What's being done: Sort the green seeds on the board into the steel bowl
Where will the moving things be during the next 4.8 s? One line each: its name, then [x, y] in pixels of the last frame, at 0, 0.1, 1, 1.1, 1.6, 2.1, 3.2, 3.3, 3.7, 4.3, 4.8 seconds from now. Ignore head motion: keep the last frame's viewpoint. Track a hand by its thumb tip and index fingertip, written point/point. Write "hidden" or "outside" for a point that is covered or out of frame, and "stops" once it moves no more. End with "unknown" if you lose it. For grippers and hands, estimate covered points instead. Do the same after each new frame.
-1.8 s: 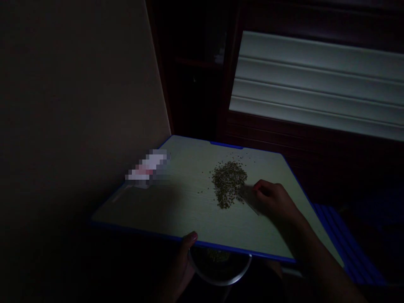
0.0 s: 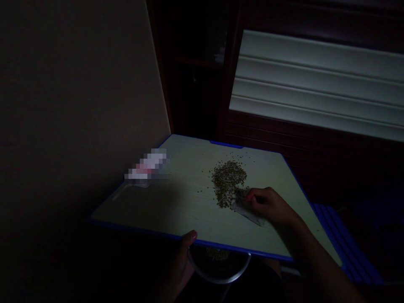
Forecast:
clear plastic protractor: [247, 210] [247, 210] [239, 225] [238, 227] [236, 235] [236, 235] [240, 217] [240, 217] [237, 223] [242, 220] [242, 234]
right hand: [248, 204]/[249, 208] [248, 204]/[248, 209] [239, 218]/[240, 220] [237, 221]/[239, 223] [235, 229]/[235, 231] [236, 228]/[236, 230] [239, 210]/[240, 214] [239, 212]/[239, 215] [237, 218]/[236, 218] [241, 216]/[242, 218] [240, 230]/[242, 232]

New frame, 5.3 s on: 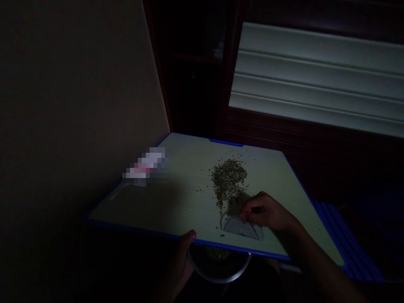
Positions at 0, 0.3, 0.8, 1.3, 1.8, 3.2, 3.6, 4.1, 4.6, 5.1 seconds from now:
clear plastic protractor: [242, 226] [242, 229] [242, 235] [240, 227] [239, 234] [243, 220] [243, 227] [241, 235] [242, 236] [241, 225]
right hand: [241, 220]/[243, 223] [240, 222]/[242, 226] [240, 229]/[243, 233] [240, 222]/[241, 226] [238, 228]/[239, 231] [242, 213]/[244, 217] [241, 220]/[242, 223] [240, 227]/[242, 231] [240, 229]/[243, 233] [240, 218]/[242, 223]

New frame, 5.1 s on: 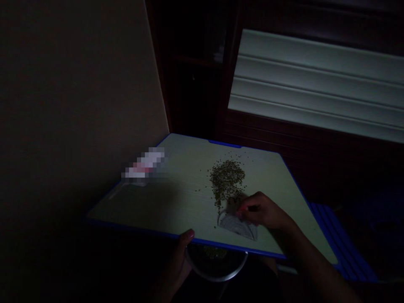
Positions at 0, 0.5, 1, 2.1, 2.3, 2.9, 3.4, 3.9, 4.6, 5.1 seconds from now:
clear plastic protractor: [238, 224] [238, 221] [235, 229] [229, 225] [229, 232] [238, 208] [242, 214] [243, 216] [243, 219] [242, 226]
right hand: [238, 218]/[240, 222] [238, 213]/[240, 218] [235, 222]/[237, 227] [228, 220]/[225, 219] [228, 227]/[224, 224] [242, 198]/[239, 203] [245, 205]/[244, 211] [246, 206]/[246, 212] [244, 209]/[244, 214] [241, 216]/[241, 220]

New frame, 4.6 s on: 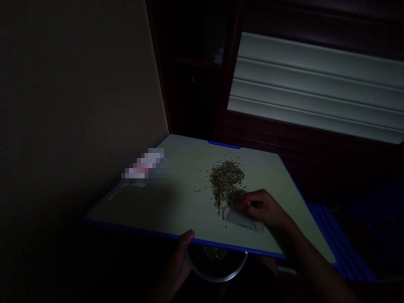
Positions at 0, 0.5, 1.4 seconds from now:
clear plastic protractor: [242, 218] [241, 225] [240, 233]
right hand: [244, 208]/[244, 213] [240, 216]/[241, 219] [239, 225]/[239, 228]

